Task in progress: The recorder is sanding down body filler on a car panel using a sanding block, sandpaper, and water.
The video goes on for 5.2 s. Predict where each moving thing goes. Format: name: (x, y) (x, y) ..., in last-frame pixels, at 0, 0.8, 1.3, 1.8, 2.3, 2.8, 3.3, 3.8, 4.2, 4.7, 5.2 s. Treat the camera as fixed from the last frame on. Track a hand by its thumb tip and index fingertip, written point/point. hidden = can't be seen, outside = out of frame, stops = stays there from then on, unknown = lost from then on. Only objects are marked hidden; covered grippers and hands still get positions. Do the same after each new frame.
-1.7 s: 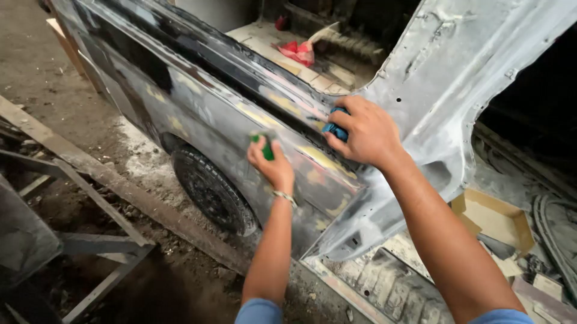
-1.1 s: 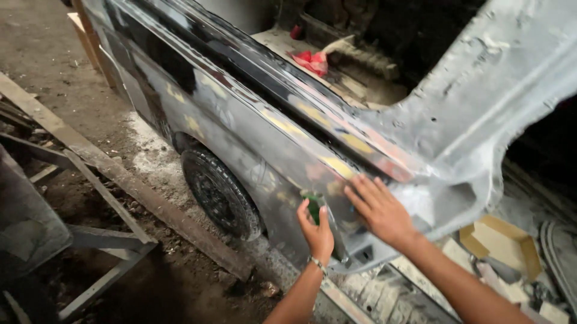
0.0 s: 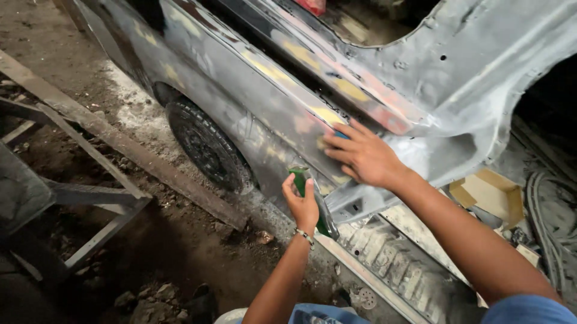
green sanding block wrapped in sandpaper: (316, 203) (313, 211) (307, 213) (314, 217) (306, 212) (316, 216) (307, 221) (302, 222) (322, 235) (327, 252) (320, 255)
blue cloth: (342, 136) (315, 149) (297, 135) (360, 165) (363, 170) (364, 174) (353, 178) (344, 182) (333, 208) (318, 229) (320, 217)
left hand: (310, 181)/(294, 175) (307, 187)/(291, 182) (299, 191)/(283, 186) (307, 192)/(292, 186) (300, 191)/(284, 185) (307, 189)/(291, 184) (301, 198)/(286, 191) (294, 196)/(281, 193) (307, 201)/(298, 199) (297, 196)/(306, 202) (302, 191)/(310, 191)
right hand: (348, 170)/(329, 154) (300, 127)/(307, 116) (301, 133)/(290, 121) (363, 180)/(340, 170) (264, 121)/(260, 101) (354, 199)/(346, 184) (266, 124)/(267, 119) (343, 201)/(337, 186) (317, 214)/(321, 210) (313, 200)/(311, 217) (323, 187)/(315, 207)

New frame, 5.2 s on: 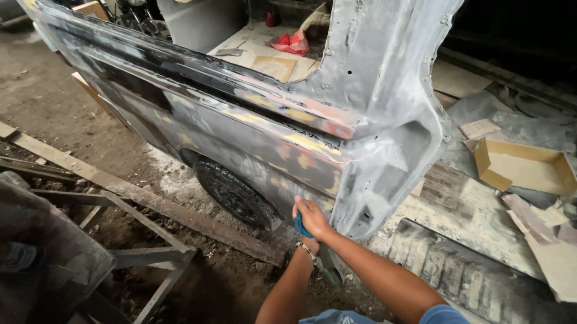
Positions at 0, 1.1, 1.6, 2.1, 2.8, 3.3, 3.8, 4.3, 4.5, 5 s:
green sanding block wrapped in sandpaper: (328, 265) (309, 245) (298, 247) (272, 237) (320, 190) (327, 195) (327, 199) (343, 209) (354, 218) (357, 226)
blue cloth: (302, 225) (322, 151) (240, 122) (246, 121) (337, 180) (345, 180) (351, 187) (363, 189) (375, 197) (384, 206)
left hand: (298, 207)/(305, 206) (295, 214)/(308, 219) (284, 215)/(287, 220) (254, 211)/(262, 212) (331, 182)/(309, 167) (257, 125)/(235, 111) (307, 159)/(292, 136) (332, 177)/(322, 150) (346, 185)/(340, 157) (319, 175)/(322, 153)
right hand: (297, 198)/(298, 218) (310, 170)/(311, 150) (247, 139)/(227, 130) (256, 140)/(236, 128) (324, 204)/(333, 176) (330, 189)/(345, 179) (334, 193)/(348, 180) (348, 200)/(354, 189) (361, 208)/(359, 192) (370, 217)/(362, 194)

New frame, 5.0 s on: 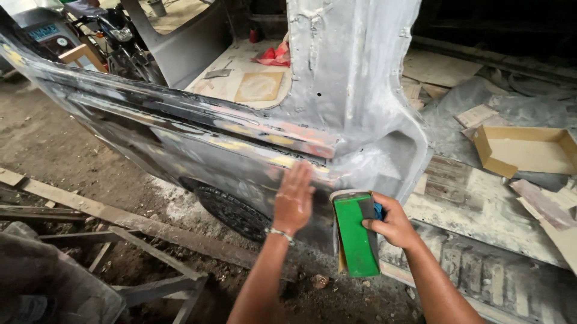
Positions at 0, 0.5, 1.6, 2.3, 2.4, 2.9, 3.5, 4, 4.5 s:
green sanding block wrapped in sandpaper: (355, 233) (324, 212) (319, 208) (307, 198) (303, 197) (236, 183) (238, 190) (227, 181) (227, 180)
blue cloth: (379, 211) (344, 191) (337, 187) (323, 187) (323, 190) (322, 188) (322, 187) (322, 181) (321, 180)
left hand: (311, 186)/(311, 165) (250, 158)/(246, 142) (263, 161)/(256, 145) (317, 191)/(285, 173) (317, 186)/(287, 170) (264, 166)/(250, 149) (270, 165)/(255, 151) (256, 154)/(239, 140) (260, 150)/(243, 139)
right hand: (366, 223)/(356, 200) (332, 206)/(331, 188) (326, 201)/(331, 182) (308, 197)/(319, 179) (312, 199)/(320, 183) (309, 190)/(312, 181) (309, 187)/(312, 181) stops

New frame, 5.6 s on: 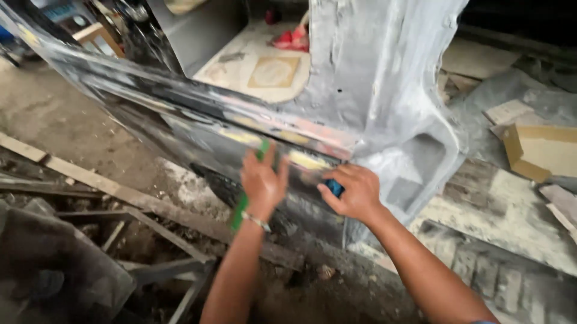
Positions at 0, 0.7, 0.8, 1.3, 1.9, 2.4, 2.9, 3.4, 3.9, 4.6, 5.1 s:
green sanding block wrapped in sandpaper: (253, 184) (251, 174) (253, 180) (260, 184) (277, 188) (244, 167) (265, 180) (253, 177) (252, 177) (264, 182) (268, 183)
left hand: (282, 154)/(266, 140) (284, 148)/(268, 133) (283, 149)/(266, 136) (289, 153)/(269, 142) (301, 157)/(282, 143) (271, 142)/(255, 131) (293, 160)/(274, 143) (279, 151)/(261, 139) (277, 145)/(258, 136) (288, 154)/(270, 144) (308, 163)/(291, 144)

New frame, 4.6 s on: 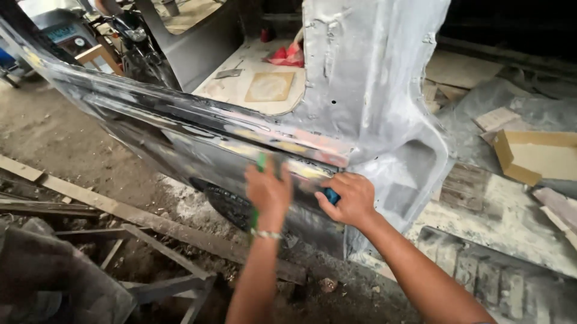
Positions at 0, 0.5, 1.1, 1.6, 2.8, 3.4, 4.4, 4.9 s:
green sanding block wrapped in sandpaper: (261, 193) (265, 193) (273, 203) (242, 182) (254, 237) (233, 252) (322, 209) (327, 210)
blue cloth: (331, 195) (332, 193) (332, 197) (332, 193) (292, 179) (228, 147) (332, 197) (347, 189)
left hand: (283, 165)/(266, 154) (304, 172)/(287, 154) (295, 175)/(277, 157) (272, 157)/(255, 146) (260, 209)/(247, 194) (238, 224)/(233, 210) (313, 195)/(301, 176) (268, 152)/(242, 140)
right hand: (320, 194)/(326, 189) (321, 194)/(328, 190) (325, 193)/(328, 189) (322, 191)/(327, 188) (276, 191)/(261, 166) (223, 152)/(208, 140) (317, 207)/(325, 190) (330, 196)/(340, 188)

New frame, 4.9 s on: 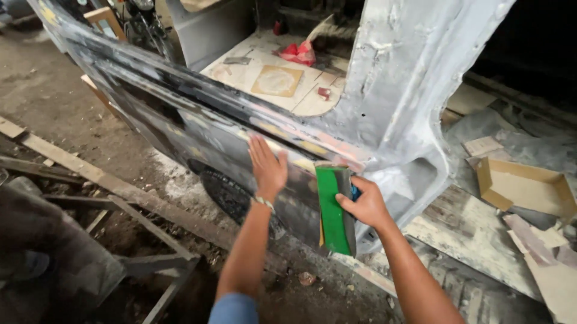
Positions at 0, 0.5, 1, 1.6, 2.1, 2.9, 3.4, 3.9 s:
green sanding block wrapped in sandpaper: (335, 209) (340, 208) (335, 208) (292, 184) (235, 183) (273, 228) (259, 226) (185, 209)
blue cloth: (355, 192) (358, 190) (356, 193) (312, 190) (259, 144) (293, 158) (308, 161) (216, 166)
left hand: (282, 149)/(258, 135) (313, 174)/(300, 152) (311, 186)/(309, 166) (293, 202)/(279, 162) (239, 174)/(229, 159) (273, 214)/(277, 203) (255, 203)/(264, 202) (179, 190)/(187, 186)
right hand: (339, 196)/(349, 190) (343, 195)/(344, 181) (339, 198)/(345, 187) (298, 188)/(312, 184) (248, 154)/(242, 135) (293, 168)/(286, 152) (303, 167)/(295, 155) (218, 156)/(214, 156)

